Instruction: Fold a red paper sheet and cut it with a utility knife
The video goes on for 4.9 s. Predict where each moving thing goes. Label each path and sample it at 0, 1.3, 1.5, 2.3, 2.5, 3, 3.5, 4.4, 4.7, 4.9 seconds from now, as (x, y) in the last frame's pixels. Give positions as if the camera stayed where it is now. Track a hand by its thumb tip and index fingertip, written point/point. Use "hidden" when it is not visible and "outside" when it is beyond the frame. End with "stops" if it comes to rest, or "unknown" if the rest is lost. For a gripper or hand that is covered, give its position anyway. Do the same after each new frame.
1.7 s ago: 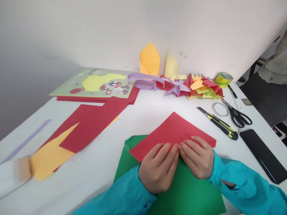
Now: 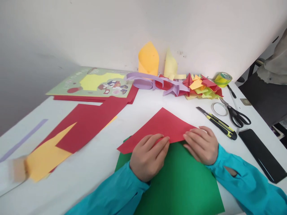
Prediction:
red folded triangular paper: (161, 128) (180, 121) (180, 121) (171, 129) (170, 130) (170, 134) (170, 134) (166, 129) (159, 124) (157, 124)
left hand: (166, 145)/(171, 143) (155, 134)/(159, 135) (151, 132)/(156, 133) (169, 146)/(172, 142) (171, 149)/(174, 145) (174, 153)/(175, 150) (176, 159)/(180, 156) (168, 150)/(172, 147) (158, 140)/(161, 139) (158, 140)/(161, 139)
right hand: (188, 141)/(185, 137) (201, 132)/(195, 129) (202, 131)/(196, 128) (190, 144)/(184, 141) (184, 147)/(180, 144) (181, 150)/(177, 147) (183, 150)/(178, 149) (188, 144)/(184, 142) (197, 133)/(194, 131) (201, 130)/(198, 128)

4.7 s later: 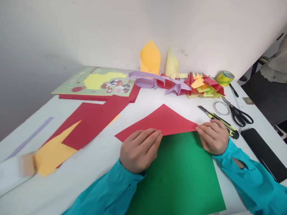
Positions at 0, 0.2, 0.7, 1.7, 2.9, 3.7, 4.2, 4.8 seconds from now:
red folded triangular paper: (161, 122) (159, 122) (170, 131) (171, 131) (174, 130) stops
left hand: (160, 138)/(163, 137) (159, 138)/(163, 137) (178, 158)/(177, 147) (181, 166)/(171, 148) (174, 161)/(173, 143) (172, 156)/(157, 148) (178, 162)/(179, 150) (179, 164)/(179, 154)
right hand: (199, 132)/(196, 130) (202, 128)/(200, 126) (179, 156)/(179, 143) (178, 157)/(178, 142) (175, 161)/(176, 144) (195, 146)/(198, 149) (179, 156)/(177, 145) (178, 161)/(176, 145)

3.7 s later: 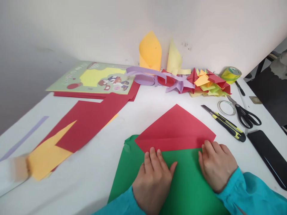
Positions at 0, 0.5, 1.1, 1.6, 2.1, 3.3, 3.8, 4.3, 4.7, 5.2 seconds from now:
left hand: (174, 160)/(158, 151) (181, 167)/(182, 153) (182, 169)/(181, 157) (181, 169)/(182, 157) (182, 168)/(184, 157) (177, 167)/(177, 156) (169, 163)/(161, 156) (163, 160)/(152, 156) (183, 170)/(181, 155) (185, 171)/(184, 157)
right hand: (199, 149)/(201, 152) (182, 160)/(179, 148) (180, 164)/(179, 148) (180, 163)/(180, 148) (187, 157)/(187, 147) (198, 150)/(199, 151) (204, 148)/(205, 155) (207, 147)/(210, 157) (205, 145)/(208, 155) (183, 160)/(181, 147)

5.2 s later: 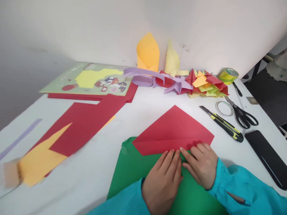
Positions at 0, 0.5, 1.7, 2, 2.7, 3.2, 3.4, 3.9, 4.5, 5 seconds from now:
left hand: (183, 173)/(183, 159) (178, 173)/(180, 158) (160, 156)/(149, 161) (158, 154)/(149, 162) (181, 167)/(177, 150) (174, 162)/(171, 152) (169, 161)/(167, 153) (159, 157)/(153, 155) (182, 166)/(180, 148) (182, 166)/(177, 146)
right hand: (181, 162)/(180, 149) (185, 155)/(184, 151) (205, 148)/(208, 158) (205, 147)/(209, 157) (180, 161)/(178, 148) (192, 150)/(192, 153) (199, 146)/(201, 154) (206, 148)/(208, 157) (178, 161)/(178, 146) (178, 160)/(177, 145)

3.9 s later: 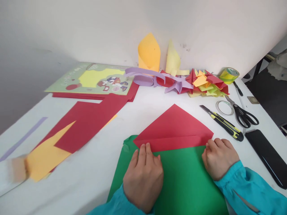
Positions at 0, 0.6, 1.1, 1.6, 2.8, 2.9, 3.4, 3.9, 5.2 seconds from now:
left hand: (159, 155)/(154, 153) (182, 164)/(180, 147) (182, 164)/(177, 145) (173, 158)/(162, 143) (163, 151)/(169, 145) (162, 150)/(168, 145) (161, 157)/(166, 150) (176, 152)/(178, 147) (142, 157)/(145, 157)
right hand: (206, 146)/(208, 156) (178, 159)/(178, 144) (178, 159)/(177, 143) (188, 151)/(189, 139) (189, 143)/(189, 142) (190, 143)/(189, 142) (188, 144)/(189, 143) (183, 150)/(179, 149) (187, 151)/(185, 151)

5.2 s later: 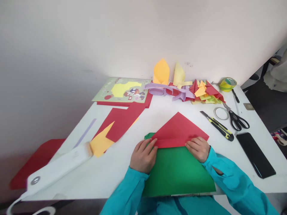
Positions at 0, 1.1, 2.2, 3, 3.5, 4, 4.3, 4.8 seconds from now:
left hand: (156, 147)/(158, 147) (178, 153)/(181, 152) (177, 152)/(181, 152) (177, 155)/(181, 154) (159, 156)/(163, 155) (152, 156)/(156, 155) (173, 156)/(176, 154) (175, 154)/(179, 151)
right hand: (187, 145)/(186, 146) (183, 151)/(182, 152) (199, 150)/(197, 147) (185, 152)/(183, 153) (185, 152)/(184, 153) (185, 152)/(184, 153) (186, 152)/(183, 153) (180, 153)/(176, 149)

